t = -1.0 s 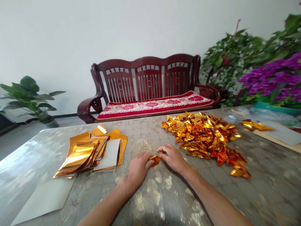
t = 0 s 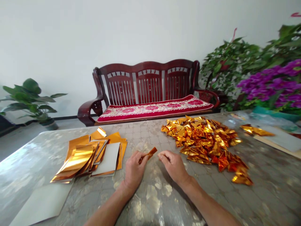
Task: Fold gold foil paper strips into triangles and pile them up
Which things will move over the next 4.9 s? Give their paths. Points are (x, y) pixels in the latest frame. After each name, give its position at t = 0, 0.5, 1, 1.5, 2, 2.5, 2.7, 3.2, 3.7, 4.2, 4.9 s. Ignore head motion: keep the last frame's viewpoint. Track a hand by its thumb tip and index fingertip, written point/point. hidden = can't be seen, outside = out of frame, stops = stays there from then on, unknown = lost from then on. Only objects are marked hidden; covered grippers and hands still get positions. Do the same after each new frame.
folded gold foil piece: (149, 154) (154, 158) (151, 161) (153, 160) (150, 157) (151, 160) (151, 162) (152, 162) (154, 163) (152, 166) (152, 167)
left hand: (147, 156)/(148, 158) (154, 165)/(156, 163) (151, 158)/(152, 161) (148, 155)/(149, 157) (144, 152)/(142, 156) (152, 156)/(152, 159) (153, 156)/(151, 160) (154, 157)/(152, 160) (152, 159)/(152, 162) stops
right hand: (160, 153)/(157, 155) (156, 156)/(153, 158) (155, 160)/(154, 163) (155, 160)/(153, 156) (157, 156)/(156, 151) (160, 151)/(157, 153) (162, 149)/(158, 151) (155, 155)/(153, 156) (154, 156)/(154, 158) (154, 157)/(154, 160) (154, 157)/(153, 157)

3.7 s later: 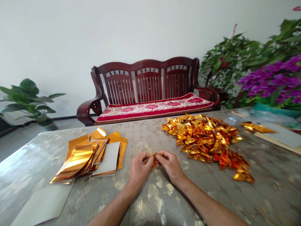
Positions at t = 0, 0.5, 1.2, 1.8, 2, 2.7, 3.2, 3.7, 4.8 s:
folded gold foil piece: (155, 162) (153, 165) (153, 167) (152, 167) (151, 164) (156, 154) (153, 157) stops
left hand: (153, 158)/(153, 161) (153, 158)/(154, 162) (152, 158)/(153, 161) (153, 158)/(152, 163) (151, 154)/(152, 160) (151, 156)/(150, 153) (148, 155)/(147, 156) (148, 154)/(146, 155) (144, 157)/(143, 157)
right hand: (156, 155)/(155, 157) (155, 157)/(155, 159) (155, 157)/(154, 157) (155, 157)/(155, 159) (155, 156)/(156, 156) (161, 150)/(162, 150) (157, 154)/(160, 154) (158, 155)/(161, 155) (160, 157)/(158, 155)

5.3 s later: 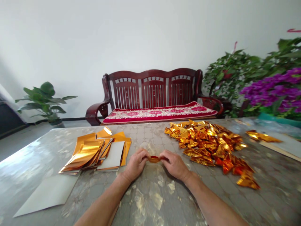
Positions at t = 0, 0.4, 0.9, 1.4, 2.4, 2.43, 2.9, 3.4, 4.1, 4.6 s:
left hand: (148, 158)/(150, 160) (149, 160)/(151, 162) (151, 158)/(151, 161) (153, 155)/(154, 153) (151, 154)/(153, 152) (151, 154)/(152, 152) (154, 153)/(151, 152) (156, 151)/(153, 154) stops
right hand: (163, 160)/(159, 160) (164, 160)/(159, 162) (162, 158)/(161, 159) (160, 155)/(159, 152) (160, 154)/(157, 153) (159, 154)/(157, 153) (160, 154)/(160, 153) (160, 152)/(160, 153) stops

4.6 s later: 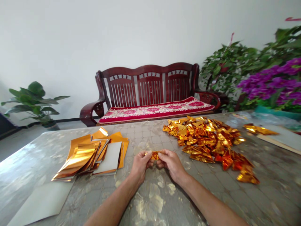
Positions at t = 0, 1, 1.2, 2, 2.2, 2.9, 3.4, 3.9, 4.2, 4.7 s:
left hand: (154, 151)/(151, 155) (153, 150)/(152, 154) (154, 151)/(153, 154) (148, 146)/(154, 151) (146, 145)/(152, 151) (155, 151)/(153, 152) (156, 151)/(154, 154) (156, 154)/(155, 157) (155, 155)/(154, 158) (152, 152)/(153, 153)
right hand: (158, 154)/(158, 155) (158, 152)/(160, 154) (159, 152)/(160, 153) (163, 145)/(158, 151) (164, 145)/(158, 150) (159, 152)/(160, 153) (158, 153)/(158, 155) (157, 154)/(158, 156) (156, 155)/(157, 157) (159, 153)/(157, 151)

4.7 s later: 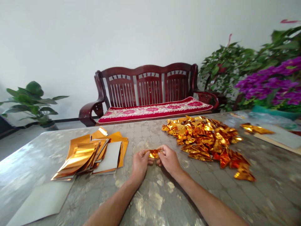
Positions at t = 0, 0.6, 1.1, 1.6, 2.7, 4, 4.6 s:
folded gold foil piece: (154, 154) (153, 152) (159, 145) (181, 140) (188, 140) (158, 151) (158, 154)
left hand: (152, 151)/(153, 152) (150, 152)/(151, 149) (148, 147)/(145, 143) (153, 153)/(151, 149) (153, 154)/(152, 151) (151, 149)/(151, 145) (154, 152)/(153, 150)
right hand: (158, 153)/(157, 151) (167, 153)/(158, 150) (170, 147)/(165, 148) (184, 138)/(182, 138) (195, 138)/(191, 134) (167, 150)/(166, 151) (166, 152)/(165, 152)

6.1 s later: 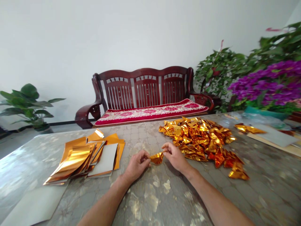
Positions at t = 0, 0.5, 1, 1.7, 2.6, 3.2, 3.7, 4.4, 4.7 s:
folded gold foil piece: (157, 158) (156, 157) (155, 155) (181, 140) (180, 141) hidden hidden hidden hidden
gold foil sheet: (71, 161) (71, 161) (71, 161) (71, 161) (71, 161) (71, 161) (75, 160) (79, 158) (98, 154)
left hand: (150, 160)/(149, 161) (151, 159)/(151, 159) (148, 157)/(149, 158) (145, 155)/(143, 143) (144, 154)/(147, 147) (103, 136)/(105, 133) unknown
right hand: (164, 153)/(162, 149) (163, 153)/(161, 152) (162, 153)/(160, 151) (185, 137)/(183, 137) (188, 139)/(182, 137) (163, 157)/(158, 160) (162, 155)/(157, 157) stops

